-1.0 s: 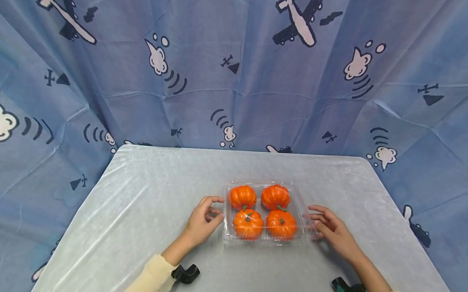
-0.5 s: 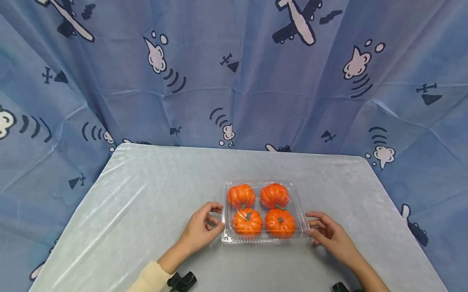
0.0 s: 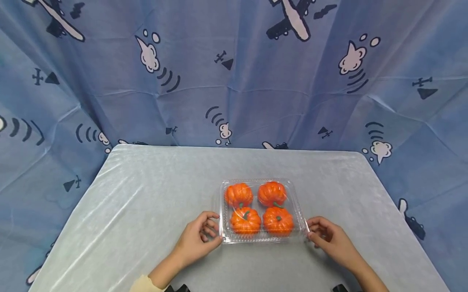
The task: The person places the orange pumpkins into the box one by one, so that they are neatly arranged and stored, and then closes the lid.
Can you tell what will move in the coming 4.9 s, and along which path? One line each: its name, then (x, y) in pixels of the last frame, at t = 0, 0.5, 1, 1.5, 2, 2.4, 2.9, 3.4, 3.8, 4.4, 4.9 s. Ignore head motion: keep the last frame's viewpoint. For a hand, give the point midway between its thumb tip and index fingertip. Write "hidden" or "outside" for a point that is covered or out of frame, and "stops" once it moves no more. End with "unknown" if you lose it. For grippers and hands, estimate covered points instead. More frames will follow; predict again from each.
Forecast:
left hand: (230, 228) (229, 237) (229, 241) stops
right hand: (314, 228) (312, 231) (310, 232) stops

